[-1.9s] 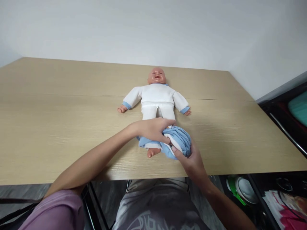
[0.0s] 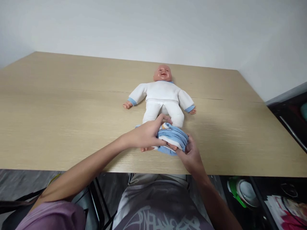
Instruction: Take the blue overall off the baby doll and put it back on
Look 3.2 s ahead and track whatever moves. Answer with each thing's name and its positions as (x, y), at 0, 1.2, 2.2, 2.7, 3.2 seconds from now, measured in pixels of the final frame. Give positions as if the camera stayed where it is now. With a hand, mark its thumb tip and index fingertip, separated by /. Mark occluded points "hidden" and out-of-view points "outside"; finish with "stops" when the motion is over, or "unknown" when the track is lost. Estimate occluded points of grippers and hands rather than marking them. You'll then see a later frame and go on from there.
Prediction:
blue baby overall: (169, 138) (165, 131) (167, 125) (165, 117) (161, 117)
left hand: (170, 147)/(169, 126) (157, 131)/(154, 123) (149, 117)/(150, 113) (154, 97)/(149, 99) (148, 101)/(149, 104)
right hand: (171, 146)/(178, 135) (182, 131)/(181, 129) (185, 118)/(185, 120) (179, 108)/(181, 109) (177, 103)/(175, 107)

